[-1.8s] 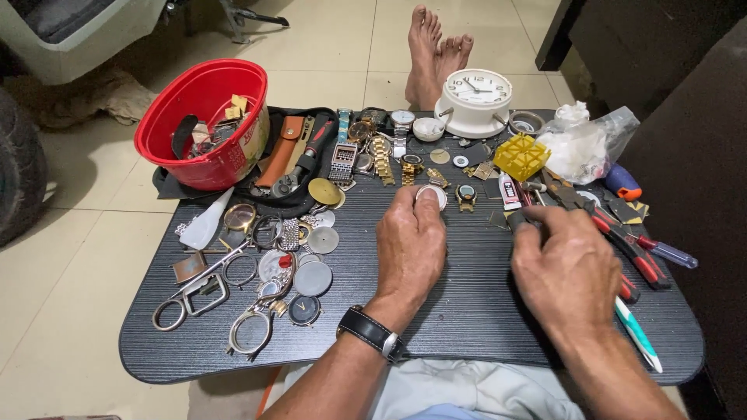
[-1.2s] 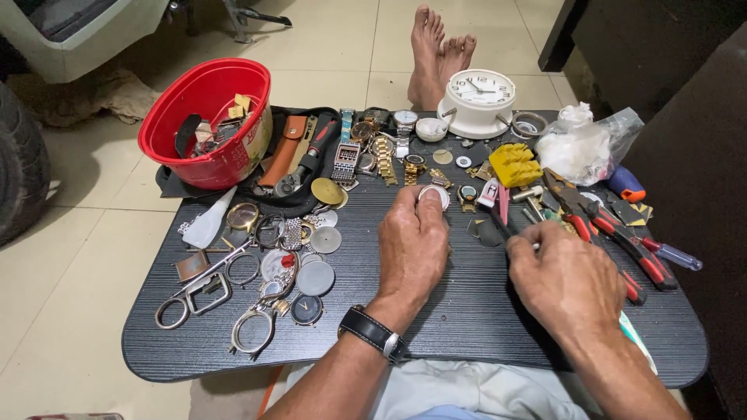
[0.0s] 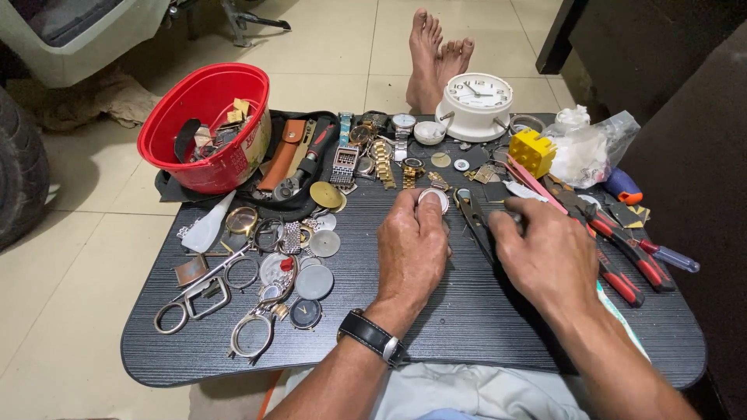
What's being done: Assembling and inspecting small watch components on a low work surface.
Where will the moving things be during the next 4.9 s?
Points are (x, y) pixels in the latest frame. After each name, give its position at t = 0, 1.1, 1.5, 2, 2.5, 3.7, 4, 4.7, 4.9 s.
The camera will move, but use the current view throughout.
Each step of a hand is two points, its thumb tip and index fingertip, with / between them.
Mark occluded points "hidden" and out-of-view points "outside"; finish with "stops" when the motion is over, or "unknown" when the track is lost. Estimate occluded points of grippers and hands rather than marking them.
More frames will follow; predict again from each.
white-faced silver wristwatch: (433, 201) (433, 202) (429, 201) (408, 194) (407, 194) (409, 194) (418, 196) (440, 206) (442, 207)
black pliers: (476, 224) (491, 228) (504, 223) (480, 203) hidden hidden hidden (495, 200) (495, 200)
small gold watch: (463, 196) (463, 196) (463, 196) (466, 193) (466, 194) (452, 184) stops
left hand: (428, 200)/(437, 199) (427, 201)/(436, 200) (423, 199)/(432, 199) (400, 193)/(411, 191) (399, 192)/(412, 191) (402, 193)/(413, 194) (409, 196)/(421, 195) (432, 201)/(440, 205) (433, 203)/(442, 207)
right hand: (498, 220)/(507, 209) (486, 247)/(504, 226) (500, 240)/(518, 232) (475, 207)/(477, 195) (461, 228)/(448, 212) (462, 216)/(461, 197) (462, 216)/(454, 201) (467, 224)/(463, 219) (464, 226)/(459, 222)

